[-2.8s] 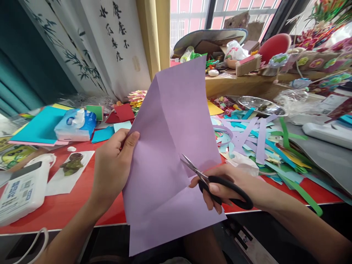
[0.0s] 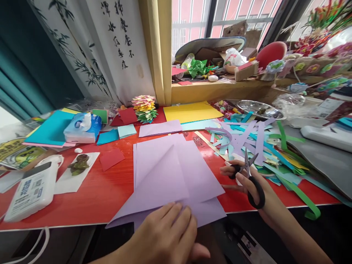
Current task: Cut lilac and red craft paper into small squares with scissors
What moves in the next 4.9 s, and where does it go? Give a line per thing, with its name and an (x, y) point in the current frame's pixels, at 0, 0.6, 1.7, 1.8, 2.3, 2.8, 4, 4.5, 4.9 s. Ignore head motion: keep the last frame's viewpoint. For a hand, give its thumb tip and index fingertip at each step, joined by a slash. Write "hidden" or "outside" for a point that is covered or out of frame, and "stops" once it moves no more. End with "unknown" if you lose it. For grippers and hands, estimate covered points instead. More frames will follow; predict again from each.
black-handled scissors: (248, 176) (205, 175) (208, 188) (206, 189) (206, 195) (206, 186) (208, 185) stops
creased lilac paper sheet: (171, 180) (170, 173) (168, 155) (169, 155) (172, 158) (175, 164) (178, 159) stops
left hand: (199, 251)/(195, 227) (174, 174)/(172, 158) (156, 141)/(154, 150) (155, 142)/(153, 151) (156, 146)/(153, 155) (163, 146)/(159, 155) (165, 153)/(165, 150) (163, 151)/(163, 148) (160, 151)/(162, 147)
right hand: (235, 172)/(231, 163) (196, 181)/(192, 171) (199, 194)/(197, 200) (198, 196)/(195, 201) (198, 199)/(202, 217) (197, 191)/(203, 209) (194, 191)/(199, 199) (193, 192)/(196, 198) (193, 194)/(199, 200)

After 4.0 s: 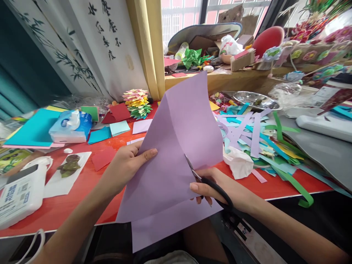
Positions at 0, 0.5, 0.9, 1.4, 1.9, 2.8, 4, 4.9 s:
black-handled scissors: (202, 181) (203, 182) (204, 182) (202, 183) (198, 185) (195, 186) (193, 183) (192, 181)
creased lilac paper sheet: (172, 155) (170, 154) (169, 156) (166, 158) (164, 169) (165, 181) (166, 192) (168, 197)
left hand: (156, 150)/(157, 146) (154, 148)/(155, 145) (151, 149)/(154, 144) (149, 152)/(151, 144) (154, 158)/(157, 153) (158, 166)/(162, 165) (165, 172)/(167, 174) (164, 178)/(169, 178)
right hand: (188, 189)/(194, 196) (187, 190)/(191, 195) (187, 193)/(194, 197) (184, 192)/(198, 200) (182, 191)/(193, 199) (180, 190)/(195, 198) (177, 187)/(185, 197) (178, 185)/(185, 194)

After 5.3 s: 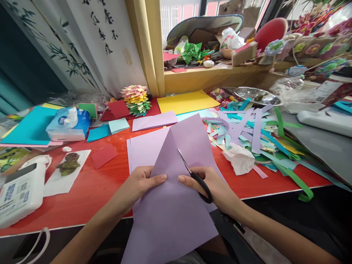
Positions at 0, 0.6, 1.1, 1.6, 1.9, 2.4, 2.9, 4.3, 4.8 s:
black-handled scissors: (194, 176) (193, 174) (192, 173) (191, 172) (191, 171) (186, 178) (184, 178) (195, 138) (202, 140)
creased lilac paper sheet: (172, 197) (172, 200) (174, 202) (174, 205) (174, 206) (172, 210) (170, 213) (130, 203) (131, 205)
left hand: (168, 176)/(171, 178) (170, 180)/(173, 183) (172, 183)/(176, 184) (174, 184)/(177, 186) (174, 186)/(178, 188) (168, 157)/(169, 166) (170, 161)/(168, 171) (141, 148)/(139, 153) (171, 160)/(172, 146)
right hand: (179, 181)/(187, 189) (178, 179)/(185, 186) (178, 176)/(187, 186) (179, 175)/(195, 183) (177, 175)/(196, 181) (172, 185)/(195, 186) (170, 185)/(191, 187) (189, 144)/(194, 134) (210, 141)/(207, 140)

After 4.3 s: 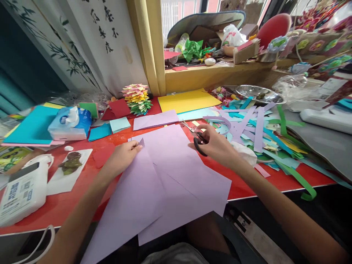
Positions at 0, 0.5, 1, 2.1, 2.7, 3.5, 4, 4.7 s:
black-handled scissors: (197, 137) (203, 139) (206, 138) stops
creased lilac paper sheet: (132, 202) (133, 204) (132, 203) (159, 203) (157, 206) (168, 196) (169, 192) (163, 182)
lilac paper offcut strip: (202, 183) (202, 183) (200, 180) (192, 156) (195, 156) (158, 136) stops
left hand: (143, 147)/(140, 152) (172, 159)/(173, 145) (172, 160)/(174, 145) (166, 141)/(164, 142) (176, 150)/(171, 145) (148, 139)/(150, 133) (154, 243)/(167, 198) (130, 181)/(126, 170)
right hand: (191, 143)/(196, 133) (211, 140)/(208, 139) (152, 228)/(146, 203) (192, 223)/(176, 211) (186, 229)/(173, 220) (217, 216)/(196, 200) (216, 210)/(195, 195) (217, 221)/(200, 201)

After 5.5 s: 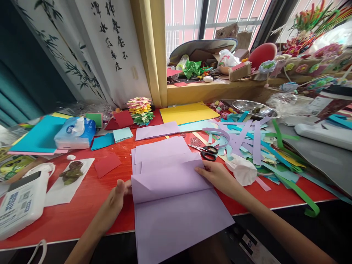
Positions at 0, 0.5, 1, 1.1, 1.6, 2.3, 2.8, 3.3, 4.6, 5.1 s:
creased lilac paper sheet: (169, 180) (171, 172) (170, 175) (170, 176) (170, 175) (170, 176) (173, 168) (173, 162) (174, 164) (175, 165)
left hand: (127, 179)/(146, 185) (151, 174)/(143, 159) (153, 176)/(145, 167) (152, 177)/(146, 170) (153, 178)/(146, 171) (154, 178)/(146, 170) (151, 164)/(147, 153) (149, 157)/(146, 152) stops
right hand: (196, 167)/(208, 175) (198, 158)/(200, 162) (193, 161)/(195, 160) (192, 161)/(194, 154) (192, 161)/(195, 150) (194, 161)/(193, 150) (197, 154)/(195, 150) (200, 152)/(198, 149) (205, 150)/(207, 157) (205, 150)/(206, 157)

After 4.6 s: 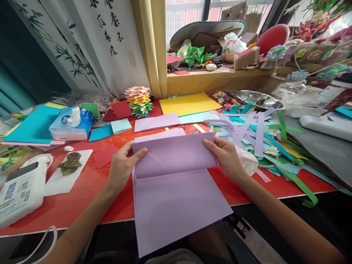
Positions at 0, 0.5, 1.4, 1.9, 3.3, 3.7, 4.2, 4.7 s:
creased lilac paper sheet: (174, 155) (174, 156) (176, 156) (176, 160) (174, 164) (168, 162) (177, 165) (182, 164)
left hand: (147, 149)/(146, 145) (147, 149)/(145, 145) (147, 150)/(147, 150) (148, 152)/(148, 156) (154, 157)/(160, 153) (205, 179)/(209, 174) (167, 193)/(179, 184) (143, 200)/(159, 191)
right hand: (206, 141)/(208, 149) (206, 141)/(207, 149) (207, 140)/(205, 146) (203, 142)/(209, 153) (204, 164)/(197, 152) (208, 163)/(198, 152) (204, 163)/(198, 152) (169, 205)/(157, 190)

